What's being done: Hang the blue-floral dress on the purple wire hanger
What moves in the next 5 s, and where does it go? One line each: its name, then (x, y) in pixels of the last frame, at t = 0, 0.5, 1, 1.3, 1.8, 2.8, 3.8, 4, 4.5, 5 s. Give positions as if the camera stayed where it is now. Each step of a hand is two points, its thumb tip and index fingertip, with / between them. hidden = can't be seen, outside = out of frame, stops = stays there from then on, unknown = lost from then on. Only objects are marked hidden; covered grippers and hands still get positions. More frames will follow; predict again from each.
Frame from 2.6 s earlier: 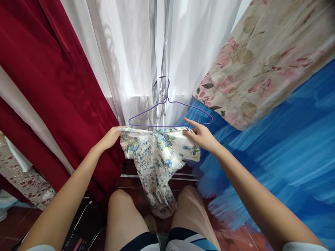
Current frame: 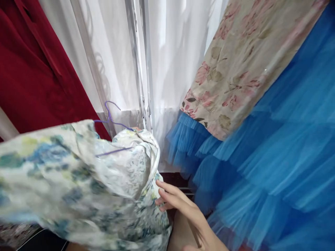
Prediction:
blue-floral dress: hidden (138, 183) (134, 184) (136, 179) (139, 169) (140, 169) (142, 162) (145, 160) (144, 200) (173, 185)
right hand: outside/(158, 195) (160, 223)/(154, 211) (149, 199)/(152, 204) (146, 193)/(149, 202) (145, 204)/(150, 213) (145, 135)/(147, 137) (147, 148)/(151, 152) (150, 158)/(154, 162) (147, 183)/(147, 180) (185, 148)/(185, 148)

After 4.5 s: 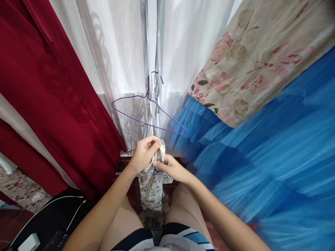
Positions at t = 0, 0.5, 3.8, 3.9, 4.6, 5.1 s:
blue-floral dress: (152, 181) (182, 168) (147, 152) (149, 151) (153, 148) (153, 160)
purple wire hanger: (148, 109) (148, 109) (162, 106) (163, 105) (162, 101) (159, 108)
right hand: (155, 166)/(154, 163) (197, 133)/(197, 133) (185, 129)/(186, 106) (186, 127)/(189, 104) (185, 123)/(188, 101) (183, 142)/(182, 123)

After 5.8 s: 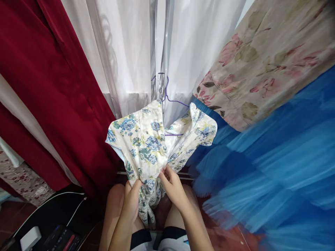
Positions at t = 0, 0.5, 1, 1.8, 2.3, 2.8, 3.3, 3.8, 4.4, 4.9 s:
blue-floral dress: (153, 153) (158, 149) (163, 149) (165, 140) (162, 145) (165, 151) (165, 144) (172, 160) (174, 181) (176, 201)
left hand: (142, 180)/(139, 174) (143, 183)/(142, 177) (148, 184)/(141, 172) (164, 178)/(164, 176) (168, 188)/(168, 194) (158, 137)/(160, 127) (130, 105)/(133, 107) (136, 136)/(135, 138) (179, 159)/(181, 159) (162, 198)/(160, 201)
right hand: (160, 172)/(160, 177) (161, 175)/(164, 176) (158, 182)/(165, 184) (162, 172)/(171, 174) (168, 114)/(179, 119) (171, 119)/(182, 123) (168, 135)/(176, 135) (182, 151)/(190, 136) (167, 174)/(162, 167) (179, 176)/(177, 183)

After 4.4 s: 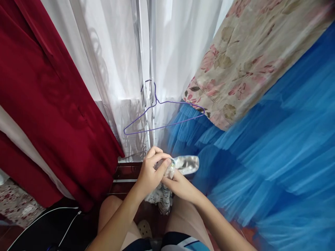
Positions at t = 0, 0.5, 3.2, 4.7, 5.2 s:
blue-floral dress: (166, 183) (169, 202) (154, 157) hidden hidden
left hand: (169, 161)/(171, 161) (156, 201)/(155, 204) (110, 128)/(121, 126) unknown
right hand: (160, 177)/(156, 170) (170, 178)/(169, 184) (184, 126)/(179, 126) (205, 249)/(164, 177) (179, 203)/(167, 192)

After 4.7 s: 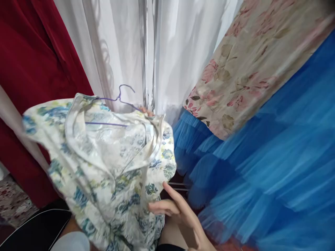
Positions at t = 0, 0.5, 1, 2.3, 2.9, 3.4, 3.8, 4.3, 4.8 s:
blue-floral dress: hidden hidden (135, 170) (140, 161) (142, 167) (144, 150) (159, 167) (153, 198) (171, 180)
right hand: outside/(160, 184) (174, 212)/(163, 200) (151, 184)/(152, 190) (147, 154)/(148, 162) (147, 135)/(149, 141) (147, 149)/(151, 155) (169, 161)/(170, 169) (157, 182)/(155, 184) (184, 135)/(186, 137)

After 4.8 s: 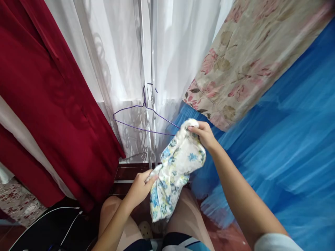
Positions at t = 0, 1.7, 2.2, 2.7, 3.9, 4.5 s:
blue-floral dress: (175, 171) hidden (116, 192) (143, 156) (151, 154) (154, 146)
purple wire hanger: (145, 116) (119, 114) (134, 139) (158, 99) (154, 112) (154, 112)
left hand: (158, 176)/(158, 179) (124, 111)/(121, 120) (161, 133)/(162, 121) (107, 137)/(129, 134) (134, 175)/(121, 167) (156, 183)/(159, 187)

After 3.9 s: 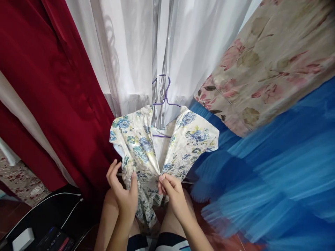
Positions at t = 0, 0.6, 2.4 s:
blue-floral dress: (156, 155) (161, 147) (180, 178)
left hand: (136, 175)/(123, 165) (159, 186)/(162, 190) (193, 165)/(199, 168)
right hand: (160, 176)/(160, 192) (167, 124)/(165, 133) (183, 178)/(175, 184)

